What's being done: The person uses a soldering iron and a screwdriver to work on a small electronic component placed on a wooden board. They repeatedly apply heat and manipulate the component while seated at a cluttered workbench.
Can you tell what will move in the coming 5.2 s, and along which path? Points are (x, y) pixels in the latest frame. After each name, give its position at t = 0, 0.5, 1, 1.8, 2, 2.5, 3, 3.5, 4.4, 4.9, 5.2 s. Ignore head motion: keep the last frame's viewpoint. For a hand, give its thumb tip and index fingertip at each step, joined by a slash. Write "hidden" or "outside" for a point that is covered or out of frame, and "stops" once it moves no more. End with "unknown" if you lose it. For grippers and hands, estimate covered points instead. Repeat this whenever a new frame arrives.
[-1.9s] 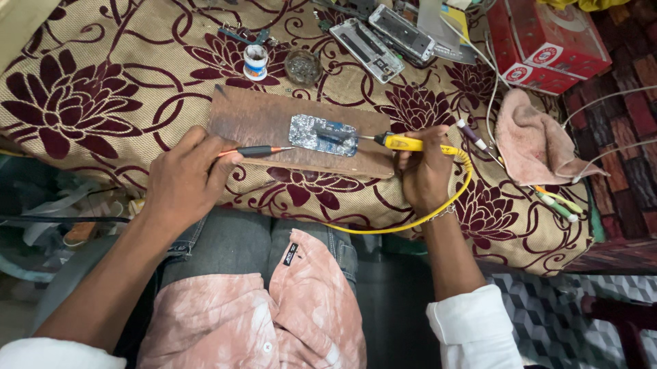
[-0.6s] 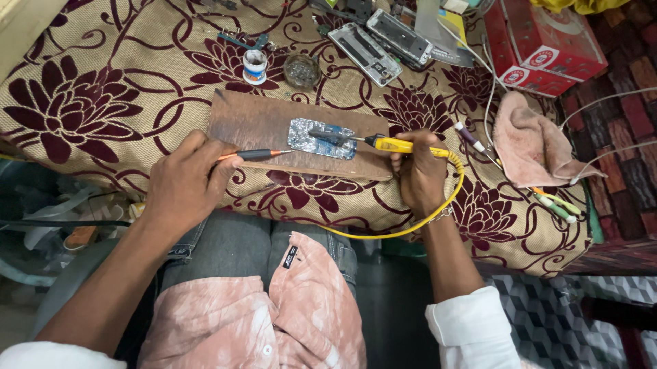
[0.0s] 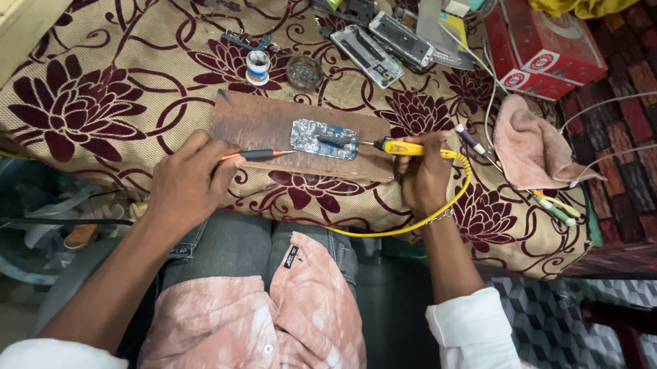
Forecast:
yellow soldering iron: (398, 148) (393, 144) (390, 141) (398, 144) (395, 144) (394, 143) (390, 141) (391, 140) (391, 142) (389, 141) (410, 139)
orange and black screwdriver: (256, 155) (251, 149) (252, 150) (252, 150) (252, 150) (252, 149) (249, 148) (250, 148) (249, 148) (245, 140) (261, 137)
left hand: (240, 161)/(232, 153) (235, 154)/(228, 147) (237, 156)/(228, 147) (236, 156)/(227, 148) (237, 156)/(228, 147) (238, 155)/(229, 148) (236, 153)/(226, 144) (236, 153)/(228, 145) (235, 152)/(227, 145) (230, 146)/(223, 137) (241, 147)/(237, 134)
right hand: (446, 135)/(413, 144) (439, 132)/(408, 140) (434, 135)/(403, 138) (445, 133)/(412, 139) (443, 135)/(410, 140) (439, 135)/(410, 139) (435, 133)/(405, 139) (435, 135)/(405, 138) (437, 135)/(405, 137) (435, 131)/(406, 135) (460, 128)/(427, 134)

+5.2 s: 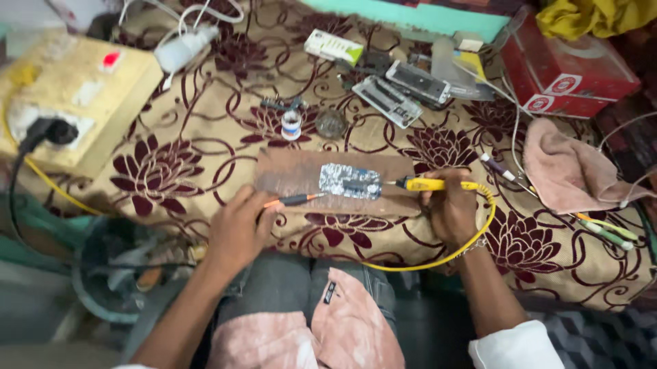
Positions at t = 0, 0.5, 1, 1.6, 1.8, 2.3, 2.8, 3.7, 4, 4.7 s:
yellow soldering iron: (419, 184) (436, 184) (457, 176) (469, 188) stops
orange and black screwdriver: (292, 200) (318, 205) (312, 210) (307, 214) (306, 214) (305, 211) (302, 209) (306, 214) (304, 210) (303, 208)
small blue circuit board: (350, 181) (350, 181) (361, 188) (376, 188) stops
left hand: (277, 210)/(273, 200) (303, 213)/(299, 203) (302, 225)/(294, 208) (298, 229)/(288, 212) (298, 228)/(288, 212) (297, 225)/(287, 210) (294, 222)/(284, 205) (300, 226)/(289, 209) (297, 224)/(288, 205) (295, 221)/(286, 205)
right hand: (461, 173)/(434, 179) (469, 171)/(452, 176) (514, 168)/(468, 169) (531, 170)/(482, 179) (541, 170)/(487, 181) (546, 170)/(493, 181) (543, 167)/(490, 179) stops

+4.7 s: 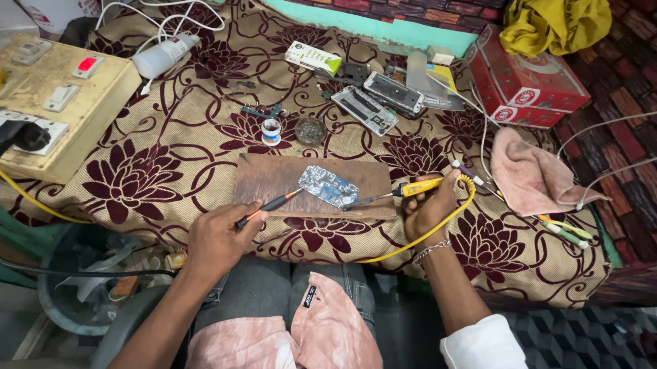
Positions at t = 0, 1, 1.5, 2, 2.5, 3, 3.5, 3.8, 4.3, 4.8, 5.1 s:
yellow soldering iron: (412, 189) (407, 189) (411, 187) (409, 189) (410, 188) (416, 186) (400, 177) (392, 178) (393, 176) (404, 183) (407, 188)
right hand: (461, 172)/(425, 182) (454, 167)/(418, 182) (458, 168)/(422, 180) (457, 169)/(421, 181) (459, 167)/(423, 180) (465, 172)/(428, 179) (441, 169)/(409, 173) (433, 167)/(402, 173) (437, 167)/(403, 172) (453, 170)/(414, 175) (454, 168)/(417, 178)

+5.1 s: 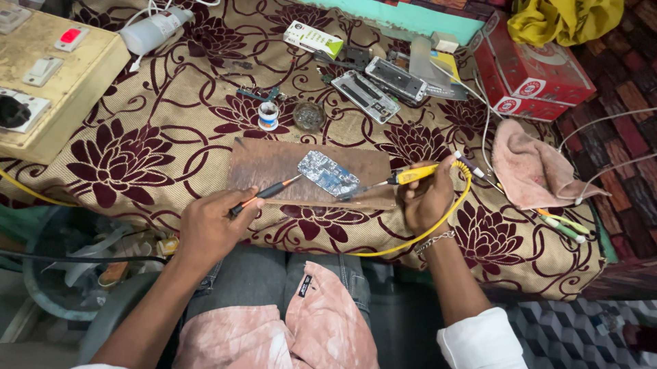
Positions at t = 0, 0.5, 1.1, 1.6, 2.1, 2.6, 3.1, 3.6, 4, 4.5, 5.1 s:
yellow soldering iron: (408, 176) (410, 181) (412, 183) (418, 176) (408, 167) (407, 167) (407, 167) (418, 172) (422, 179) (422, 179) (430, 181)
orange and black screwdriver: (267, 193) (270, 196) (275, 200) (284, 200) (282, 196) stops
left hand: (262, 203)/(252, 189) (265, 209)/(256, 195) (270, 213)/(260, 197) (277, 213)/(269, 198) (275, 209)/(265, 194) stops
right hand: (456, 156)/(418, 166) (459, 160)/(422, 172) (462, 164)/(425, 176) (468, 163)/(429, 169) (454, 159)/(417, 163) (453, 157)/(416, 163) (454, 158)/(417, 163) (470, 160)/(430, 167) (474, 159)/(433, 171) (471, 159)/(436, 173) (477, 160)/(448, 176)

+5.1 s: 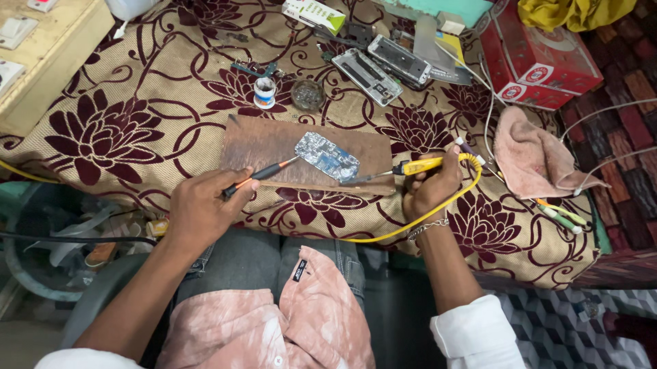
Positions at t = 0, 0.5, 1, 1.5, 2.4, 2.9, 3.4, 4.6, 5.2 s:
yellow soldering iron: (413, 167) (416, 162) (416, 156) (415, 156) (413, 156) (411, 155) (411, 152) (421, 141) (427, 138)
orange and black screwdriver: (263, 173) (261, 170) (258, 165) (258, 163) (257, 163) (255, 160) (258, 160) (306, 116) (304, 137)
small blue circuit board: (326, 157) (326, 157) (326, 157) (326, 157) (326, 157) (326, 157) (326, 157) (349, 127) (360, 136)
left hand: (256, 187)/(245, 171) (255, 184)/(245, 168) (249, 178)/(239, 164) (250, 177)/(240, 164) (250, 176)/(240, 161) (247, 174)/(237, 160) (250, 173)/(242, 159) (303, 125)/(297, 114) (300, 149)/(285, 145)
right hand: (460, 148)/(431, 163) (463, 143)/(434, 157) (464, 135)/(435, 151) (467, 135)/(434, 150) (462, 134)/(430, 149) (461, 132)/(428, 148) (463, 129)/(429, 145) (476, 129)/(436, 136) (474, 124)/(440, 132)

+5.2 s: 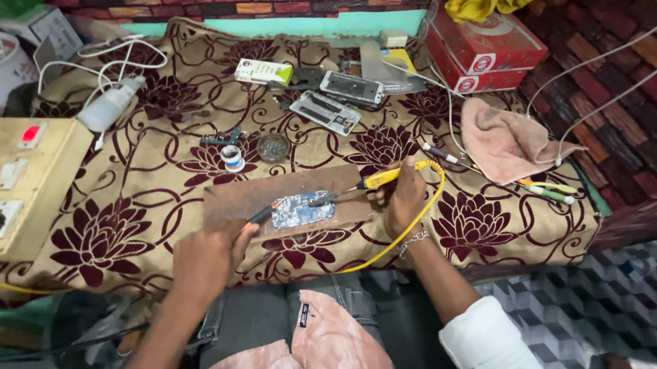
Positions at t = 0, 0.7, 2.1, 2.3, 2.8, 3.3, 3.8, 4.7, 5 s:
yellow soldering iron: (377, 180) (366, 174) (364, 178) (366, 176) (364, 174) (371, 170) stops
orange and black screwdriver: (259, 216) (239, 223) (264, 186) (266, 186) (266, 184) (264, 183) (262, 184) (272, 187) (271, 187)
small blue circuit board: (303, 209) (302, 198) (300, 197) (298, 196) (298, 195) (299, 197) (299, 198) (305, 198) (305, 198)
left hand: (256, 230)/(244, 228) (240, 232)/(234, 220) (257, 173)/(259, 177) (259, 173)/(261, 176) (261, 173)/(262, 175) (257, 173)/(258, 173) (256, 170)/(256, 177) (265, 172)/(265, 179) (264, 173)/(265, 177)
right hand: (414, 159)/(389, 171) (378, 159)/(377, 170) (368, 170)/(373, 165) (371, 169)/(376, 164) (368, 167)/(372, 161) (378, 162)/(381, 157) (393, 159)/(387, 163) (389, 160)/(384, 164) (386, 162)/(382, 161)

